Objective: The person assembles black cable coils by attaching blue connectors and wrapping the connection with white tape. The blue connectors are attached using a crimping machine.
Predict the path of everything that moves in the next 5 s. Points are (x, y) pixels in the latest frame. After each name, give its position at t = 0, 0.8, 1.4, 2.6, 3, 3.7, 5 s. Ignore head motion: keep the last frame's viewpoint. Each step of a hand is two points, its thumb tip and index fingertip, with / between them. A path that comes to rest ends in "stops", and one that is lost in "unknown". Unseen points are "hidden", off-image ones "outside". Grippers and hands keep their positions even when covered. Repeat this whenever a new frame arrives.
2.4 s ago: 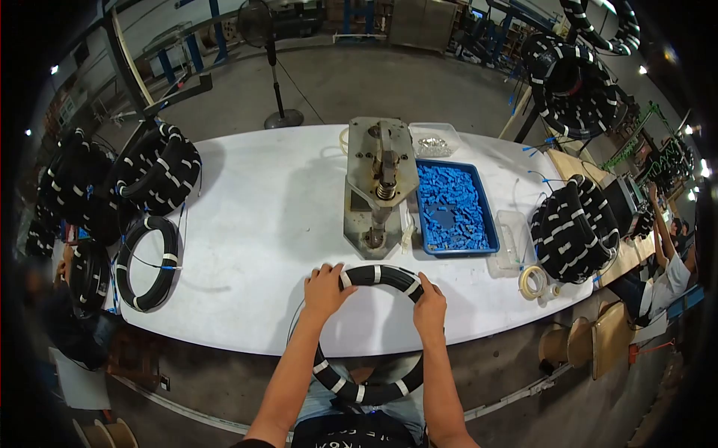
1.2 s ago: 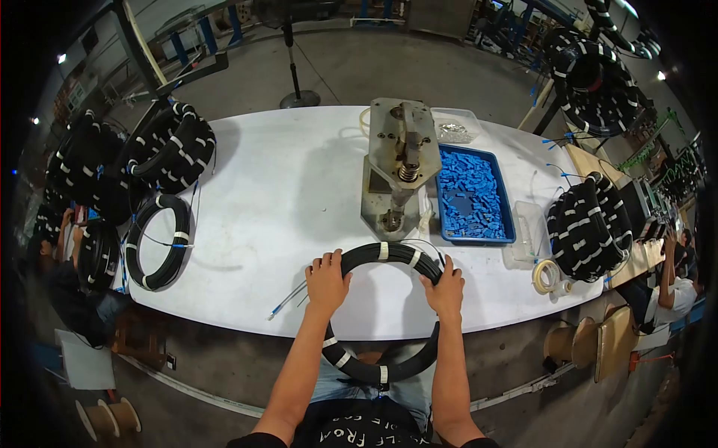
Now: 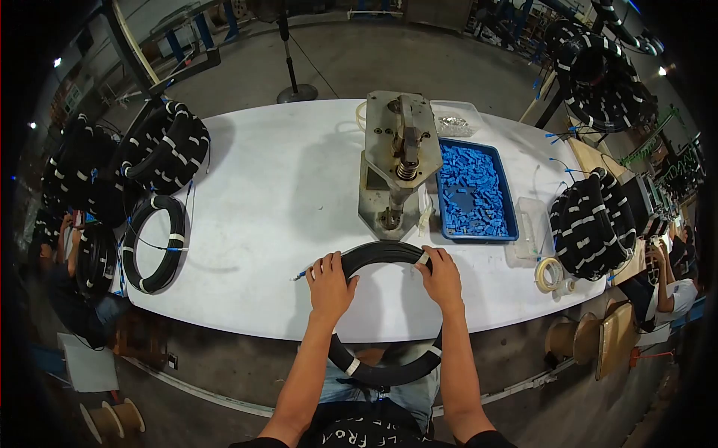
left hand: (355, 278)/(338, 252) (382, 273)/(377, 248) (347, 243)/(336, 224) (388, 243)/(391, 239) (386, 249)/(386, 245) (383, 226)/(381, 223) (381, 222)/(383, 219)
right hand: (419, 267)/(426, 249) (410, 254)/(415, 252) (417, 244)/(415, 240) (409, 243)/(409, 241) (418, 254)/(420, 249) (416, 229)/(417, 221) (418, 227)/(422, 226)

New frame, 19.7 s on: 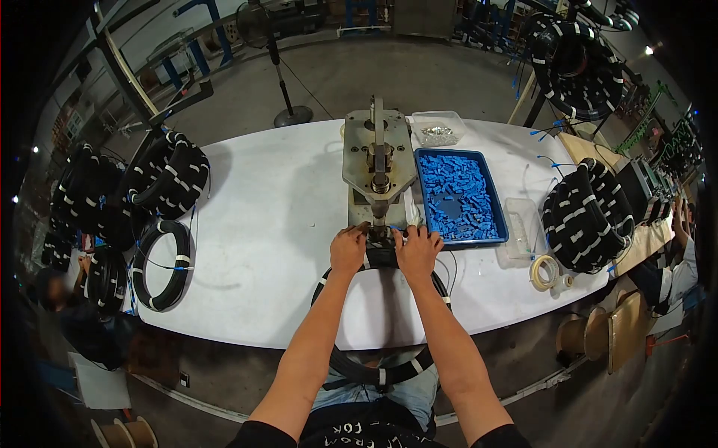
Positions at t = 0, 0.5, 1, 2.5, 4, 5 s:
black cable coil with white tape bands: (381, 316) (381, 316) (381, 317) (394, 324) (444, 289) (435, 291)
left hand: (362, 234)/(367, 225) (362, 234)/(367, 225) (364, 234)/(367, 225) (384, 260)/(382, 260) (448, 238)/(449, 227) (439, 234)/(445, 229)
right hand: (396, 231)/(411, 233) (396, 231)/(410, 233) (396, 231)/(411, 234) (420, 261)/(427, 269) (452, 241)/(450, 246) (448, 232)/(447, 218)

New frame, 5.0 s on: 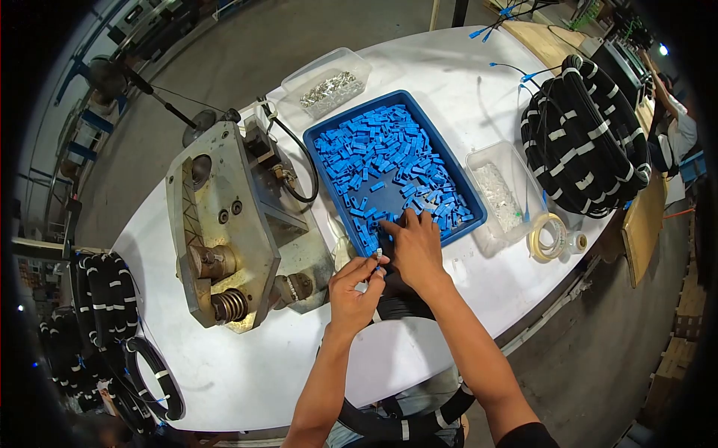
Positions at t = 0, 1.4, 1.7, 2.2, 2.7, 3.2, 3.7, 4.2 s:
black cable coil with white tape bands: (395, 365) (405, 372) stops
right hand: (393, 244)/(385, 224) (396, 274)/(399, 257) (398, 273)/(408, 244) (404, 269)/(404, 250) (401, 270)/(407, 256) (403, 271)/(409, 260) (404, 269)/(406, 251) (403, 271)/(408, 259)

